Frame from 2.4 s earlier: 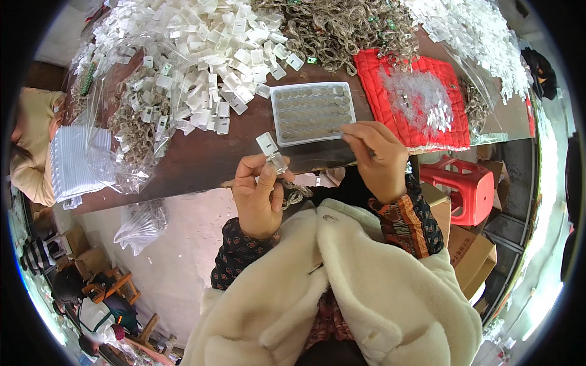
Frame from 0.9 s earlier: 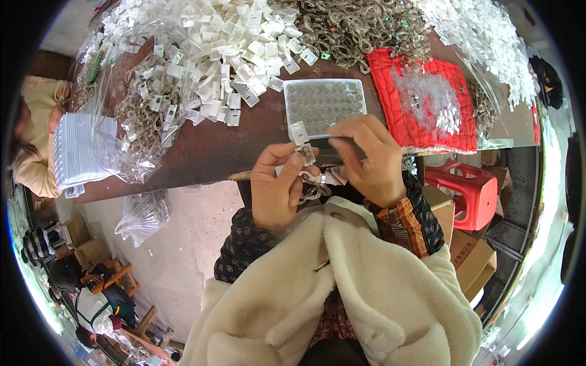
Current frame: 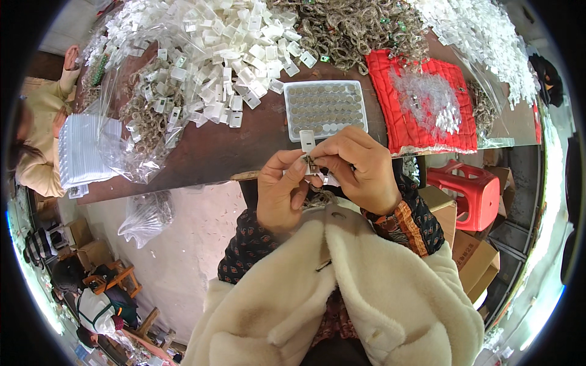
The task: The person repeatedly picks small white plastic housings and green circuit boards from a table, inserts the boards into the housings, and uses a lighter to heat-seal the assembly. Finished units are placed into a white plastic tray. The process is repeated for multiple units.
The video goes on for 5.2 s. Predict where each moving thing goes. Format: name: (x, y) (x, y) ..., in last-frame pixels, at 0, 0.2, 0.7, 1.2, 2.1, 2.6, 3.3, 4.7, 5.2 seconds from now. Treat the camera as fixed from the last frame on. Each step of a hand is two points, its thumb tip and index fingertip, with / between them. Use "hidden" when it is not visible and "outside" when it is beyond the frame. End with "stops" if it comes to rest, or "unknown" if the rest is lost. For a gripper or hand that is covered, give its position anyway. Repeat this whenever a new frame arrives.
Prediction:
white plastic housing with light string: (309, 152) (306, 146) (316, 160) (308, 162) (317, 165) (317, 164) (329, 166) (305, 175) (299, 167)
left hand: (295, 162)/(302, 153) (293, 159)/(302, 150) (298, 163)/(310, 156) (293, 160)/(304, 148) (303, 160)/(314, 158) (308, 166)/(312, 156) (315, 164)/(321, 155) (306, 160)/(320, 157) (315, 165)/(319, 157)
right hand: (323, 161)/(320, 152) (321, 173)/(315, 154) (321, 152)/(319, 140) (319, 172)/(316, 167) (403, 122)/(405, 119) (401, 111)/(403, 103) (399, 130)/(398, 121) (362, 73)/(369, 66) (400, 69)/(404, 69)

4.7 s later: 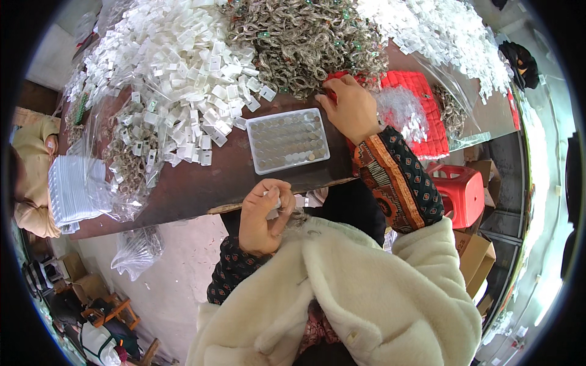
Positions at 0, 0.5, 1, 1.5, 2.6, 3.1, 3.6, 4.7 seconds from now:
white plastic housing with light string: (273, 205) (267, 198) (262, 188) (250, 192) hidden hidden hidden hidden
coiled light string with green circuit board: hidden (351, 79) (314, 176) (271, 180) (308, 173) (308, 181) (302, 191) hidden
white hinged plastic housing: hidden hidden hidden hidden hidden hidden (289, 185) (266, 186)
left hand: (272, 191)/(285, 187) (280, 194)/(284, 186) (276, 179)/(282, 164) (262, 178)/(269, 169) (208, 135)/(208, 122) (215, 148)/(213, 139) (287, 205)/(282, 183) (271, 205)/(267, 199)
right hand: (323, 97)/(329, 90) (354, 91)/(359, 90) (321, 187)/(321, 175) (292, 193)/(273, 174) (304, 178)/(301, 168) (303, 188)/(300, 178) (305, 195)/(298, 182) (294, 212)/(286, 198)

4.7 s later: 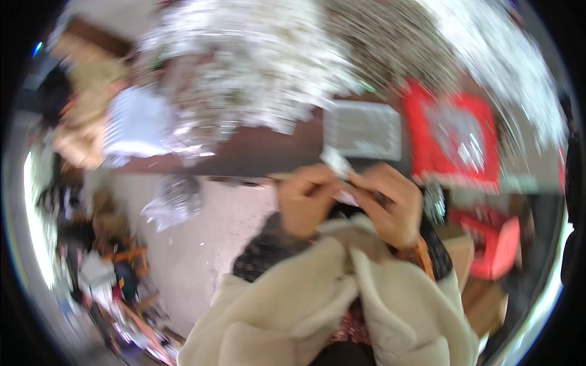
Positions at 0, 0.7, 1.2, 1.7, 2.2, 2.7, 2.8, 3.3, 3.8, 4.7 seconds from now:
coiled light string with green circuit board: hidden hidden hidden hidden (363, 197) (361, 197) (360, 196) (371, 210) (353, 187) (355, 192)
white hinged plastic housing: (336, 164) (250, 185) (267, 173) (328, 165) (355, 173) (347, 174) (346, 174) (343, 175) (346, 167) (350, 156)
left hand: (334, 185)/(333, 177) (271, 201)/(258, 194) (286, 190)/(282, 176) (326, 189)/(328, 165) (352, 198)/(350, 179) (348, 195)/(343, 185) (348, 195)/(342, 183) (340, 194)/(334, 184) (342, 182)/(340, 173) (340, 168)/(342, 159)
right hand: (356, 194)/(354, 177) (274, 209)/(267, 195) (293, 191)/(282, 177) (344, 194)/(340, 183) (367, 208)/(367, 189) (365, 202)/(366, 187) (364, 202)/(366, 186) (365, 198)/(368, 180) (361, 194)/(359, 182) (390, 154)/(385, 143)

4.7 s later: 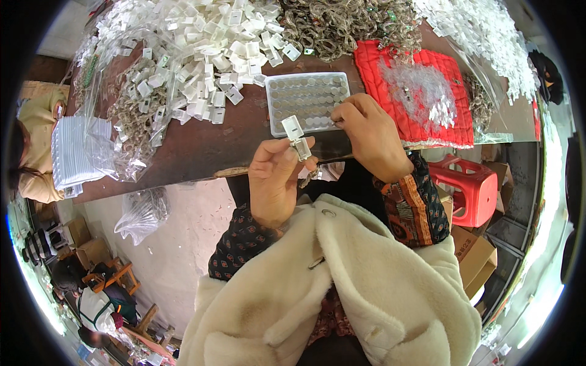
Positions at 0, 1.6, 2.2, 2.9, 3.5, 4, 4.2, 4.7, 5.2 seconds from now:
coiled light string with green circuit board: (309, 178) (314, 180) (299, 192) (296, 199) (291, 202) (291, 195) (299, 191) (303, 188) (307, 185)
white hinged plastic housing: (297, 137) (309, 138) (301, 144) (304, 153) (303, 155) (298, 165) (299, 164) (301, 166) (306, 157)
left hand: (287, 153)/(288, 142) (299, 153)/(301, 144) (291, 160)/(294, 151) (291, 163)/(296, 158) (287, 165)/(296, 160) (285, 164)/(295, 159) (286, 161)/(302, 158) (283, 163)/(298, 158) (289, 153)/(305, 158)
right hand: (345, 126)/(337, 116) (337, 139)/(336, 131) (318, 168)/(311, 152) (319, 165)/(314, 159) (310, 143)/(301, 134) (308, 176)/(302, 169) (308, 173)/(304, 167) (320, 186)/(312, 168) (389, 120)/(386, 114)

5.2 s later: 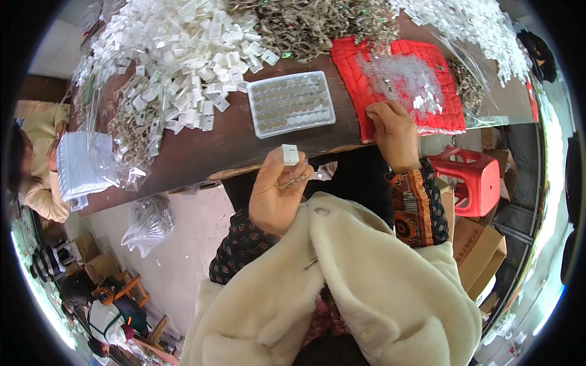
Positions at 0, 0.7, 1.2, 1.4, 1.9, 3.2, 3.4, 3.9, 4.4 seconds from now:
coiled light string with green circuit board: (293, 181) (292, 190) (293, 192) (289, 192) (288, 192) hidden hidden hidden hidden
white hinged plastic housing: (290, 155) (291, 170) (294, 175) (288, 174) (290, 174) hidden hidden hidden hidden
white hinged plastic housing: hidden hidden hidden hidden hidden (266, 167) (270, 149) (260, 143) (222, 138)
coiled light string with green circuit board: hidden hidden hidden hidden hidden hidden hidden (295, 11) (284, 141)
white hinged plastic housing: hidden hidden hidden hidden hidden (277, 158) (272, 58) (282, 69) (282, 69)
left hand: (273, 152)/(289, 156) (278, 172)/(283, 164) (280, 176)/(280, 167) (279, 176)/(278, 168) (279, 174)/(277, 168) (261, 164)/(271, 150) (260, 160)/(269, 145) (251, 154)/(263, 144) (228, 153)/(228, 145)
right hand: (372, 113)/(369, 106) (304, 163)/(299, 158) (303, 166)/(297, 161) (301, 171)/(296, 166) (300, 171)/(296, 165) (277, 135)/(262, 134) (274, 52)/(276, 44) (306, 7)/(300, 6) (293, 130)/(287, 123)

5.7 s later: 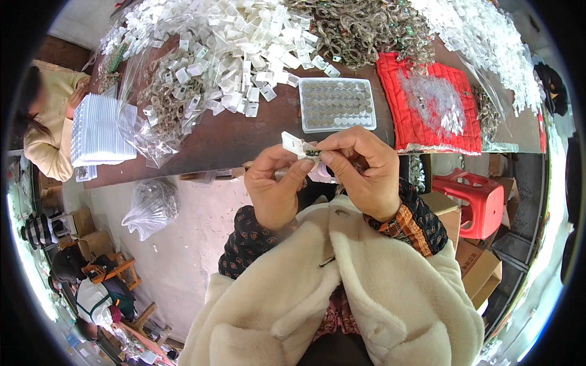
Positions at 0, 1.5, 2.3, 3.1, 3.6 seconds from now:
coiled light string with green circuit board: (319, 154) (322, 170) (313, 184) stops
left hand: (305, 164)/(298, 149) (287, 159)/(285, 152) (294, 155)/(295, 146) (298, 154)/(300, 142) (296, 153)/(300, 144)
right hand: (327, 156)/(323, 147) (313, 171)/(321, 163) (342, 130)/(337, 119) (328, 156)/(316, 139) (322, 163)/(308, 140)

